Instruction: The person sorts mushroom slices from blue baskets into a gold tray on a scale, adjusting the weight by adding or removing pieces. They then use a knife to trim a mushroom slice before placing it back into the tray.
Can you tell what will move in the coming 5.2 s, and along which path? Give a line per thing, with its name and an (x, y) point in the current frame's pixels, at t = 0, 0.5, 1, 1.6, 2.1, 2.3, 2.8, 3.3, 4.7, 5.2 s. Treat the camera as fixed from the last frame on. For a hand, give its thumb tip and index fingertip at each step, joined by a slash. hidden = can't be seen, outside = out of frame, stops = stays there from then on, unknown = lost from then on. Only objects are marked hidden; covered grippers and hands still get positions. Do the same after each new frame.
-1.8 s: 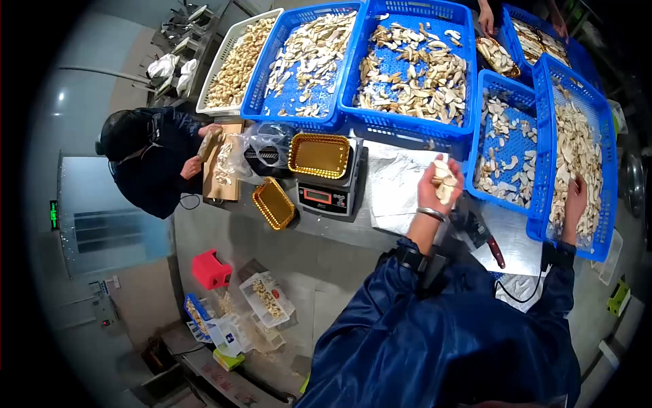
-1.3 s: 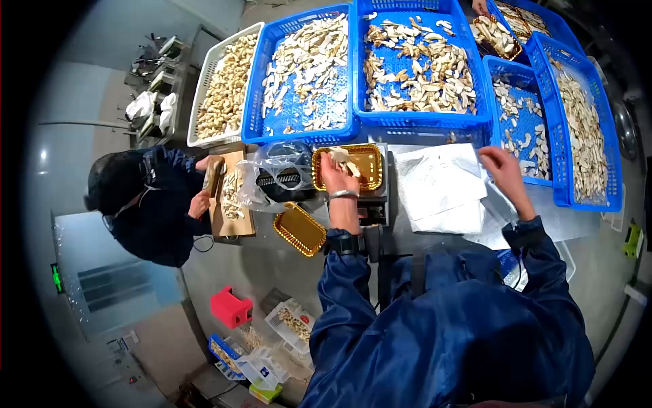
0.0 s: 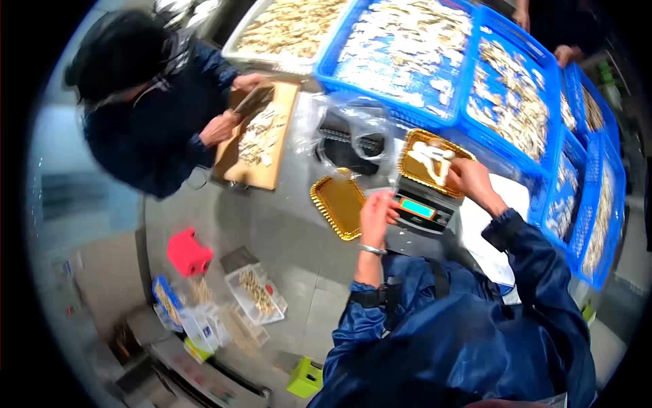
gold plastic tray: (436, 163) (439, 162) (445, 163) (449, 164) (450, 168) (452, 171) (454, 156) stops
handful of mushroom slices: (432, 160) (430, 158) (442, 158) (440, 159) (446, 166) (450, 169) (444, 160) stops
left hand: (383, 192)/(391, 191) (405, 167)/(405, 165) (414, 169)/(412, 158) (437, 161)/(437, 155) (443, 162)/(444, 151) (442, 162)/(443, 152) (486, 172)/(485, 167) (525, 129)/(521, 137) (511, 111)/(511, 103) (512, 99)/(515, 102)
right hand: (452, 169)/(454, 170) (447, 179)/(449, 175) (465, 170)/(460, 164) (456, 165)/(458, 159) (456, 170)/(457, 162) (478, 171)/(474, 164) (541, 143)/(541, 140) (549, 134)/(545, 135) (542, 89)/(540, 85) (544, 95)/(542, 96)

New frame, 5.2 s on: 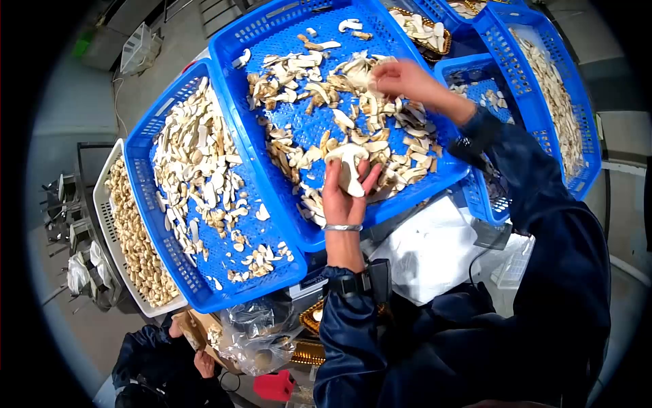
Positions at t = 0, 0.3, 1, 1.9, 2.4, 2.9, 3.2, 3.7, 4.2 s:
gold plastic tray: (318, 316) (318, 316) (338, 316) (341, 311) stops
handful of mushroom slices: (349, 166) (374, 182) (342, 318) (322, 348) (339, 340) (343, 307) stops
left hand: (333, 160)/(342, 148) (356, 170)/(365, 160) (325, 327)/(326, 314) (306, 359)/(303, 344) (327, 352)/(321, 338) (314, 338)/(308, 332) (303, 351)/(301, 344) (233, 316)/(235, 305) (207, 200)/(201, 198)
right hand: (372, 79)/(371, 77) (414, 110)/(416, 111) (365, 316)/(359, 303) (371, 325)/(367, 311) (365, 318)/(358, 313) (401, 302)/(396, 292) (386, 309)/(379, 301) (208, 219)/(215, 212) (218, 180)/(213, 170)

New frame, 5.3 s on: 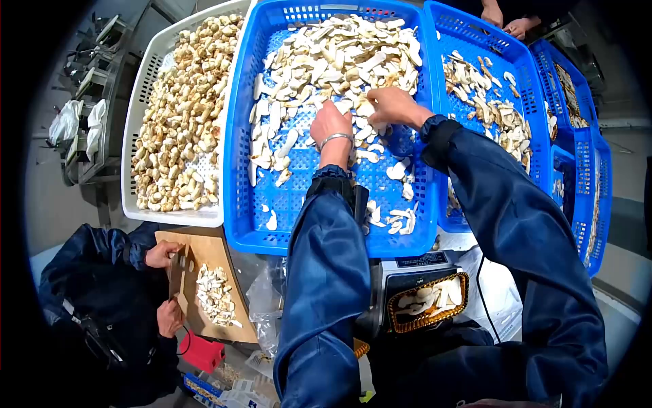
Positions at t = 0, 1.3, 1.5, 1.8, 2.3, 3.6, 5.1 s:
handful of mushroom slices: (344, 107) (424, 311) (424, 314) (424, 314) (424, 314) hidden hidden
mushroom slice: hidden hidden hidden hidden hidden (448, 335) (577, 260)
left hand: (351, 112)/(331, 108) (414, 329)/(403, 315) (392, 352)/(385, 341) (399, 365)/(390, 357) (405, 372)/(396, 366) (457, 331)/(453, 325) (578, 262)/(576, 261)
right hand: (373, 117)/(375, 102) (460, 297)/(454, 283) (485, 305)/(480, 295) (479, 317)/(474, 310) (437, 308)/(439, 296) (512, 291)/(507, 284) (586, 308)/(589, 304)

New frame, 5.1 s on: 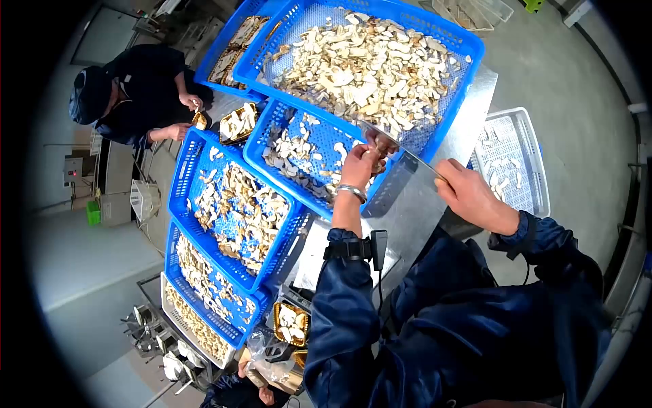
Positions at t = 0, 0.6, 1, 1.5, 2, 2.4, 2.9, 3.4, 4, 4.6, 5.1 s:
cleaver with red handle: (405, 152) (410, 149) (413, 151) (413, 147) (429, 162) (405, 186) (364, 261) (353, 253) stops
mushroom slice: (373, 149) (378, 144) (378, 144) (376, 148) (368, 149) (346, 225) (294, 341) hidden hidden hidden hidden
left hand: (377, 148)/(376, 147) (378, 145)/(368, 142) (376, 146)/(368, 145) (379, 146)/(373, 144) (369, 143)/(363, 142) (339, 229)/(336, 224) (291, 340)/(291, 336) (273, 341)/(267, 339) (221, 317)/(220, 316) (210, 308)/(213, 307) (206, 305)/(209, 304)
right hand: (445, 180)/(444, 169) (447, 184)/(448, 176) (449, 178)/(448, 168) (449, 176)/(452, 169) (464, 179)/(467, 171) (429, 210)/(434, 208) (369, 257)/(369, 253) (248, 292)/(251, 289) (208, 260)/(211, 261) (187, 263)/(188, 259) (194, 276)/(193, 267)

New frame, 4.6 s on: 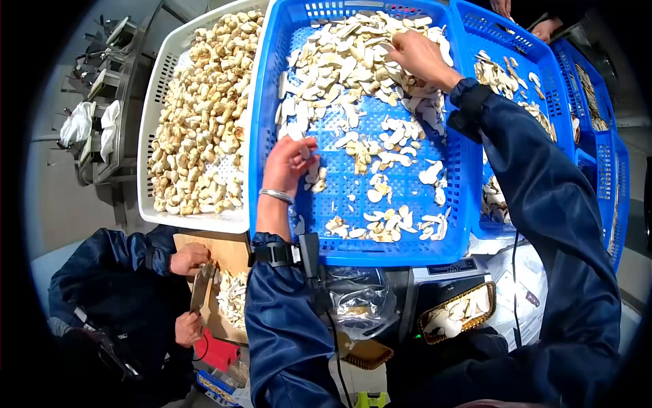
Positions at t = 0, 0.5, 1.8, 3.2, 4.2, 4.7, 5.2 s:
handful of mushroom slices: (300, 141) (293, 132) (320, 121) (448, 311) (448, 311) hidden hidden
left hand: (306, 135)/(309, 138) (303, 119)/(304, 125) (315, 104)/(318, 107) (423, 352)/(419, 345) (411, 374)/(408, 369) (417, 369)/(416, 364) (445, 334)/(446, 325)
right hand: (391, 48)/(397, 47) (354, 68)/(364, 58) (365, 51)/(367, 54) (507, 317)/(506, 306) (491, 335)/(490, 327) (467, 332)/(463, 326) (471, 313)/(469, 304)

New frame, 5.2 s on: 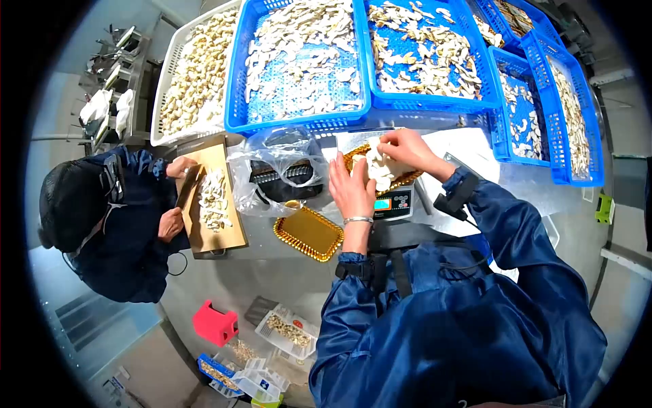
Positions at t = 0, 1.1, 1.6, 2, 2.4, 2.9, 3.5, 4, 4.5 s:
long mushroom slice: hidden hidden (363, 174) (359, 174) (349, 186) (360, 168) (396, 169) (510, 215) (520, 268)
left hand: (371, 179)/(361, 158) (355, 186)/(350, 184) (363, 187)/(358, 183) (355, 172)/(348, 168) (336, 174)/(335, 171) (359, 172)/(352, 175) (392, 161)/(389, 159) (289, 91)/(287, 88) (372, 97)/(367, 90)
right hand: (381, 144)/(383, 144) (399, 141)/(396, 138) (409, 160)/(406, 151) (414, 159)/(409, 151) (395, 185)/(400, 179) (425, 131)/(424, 130) (409, 166)/(406, 171) (511, 225)/(506, 228) (525, 247)/(522, 251)

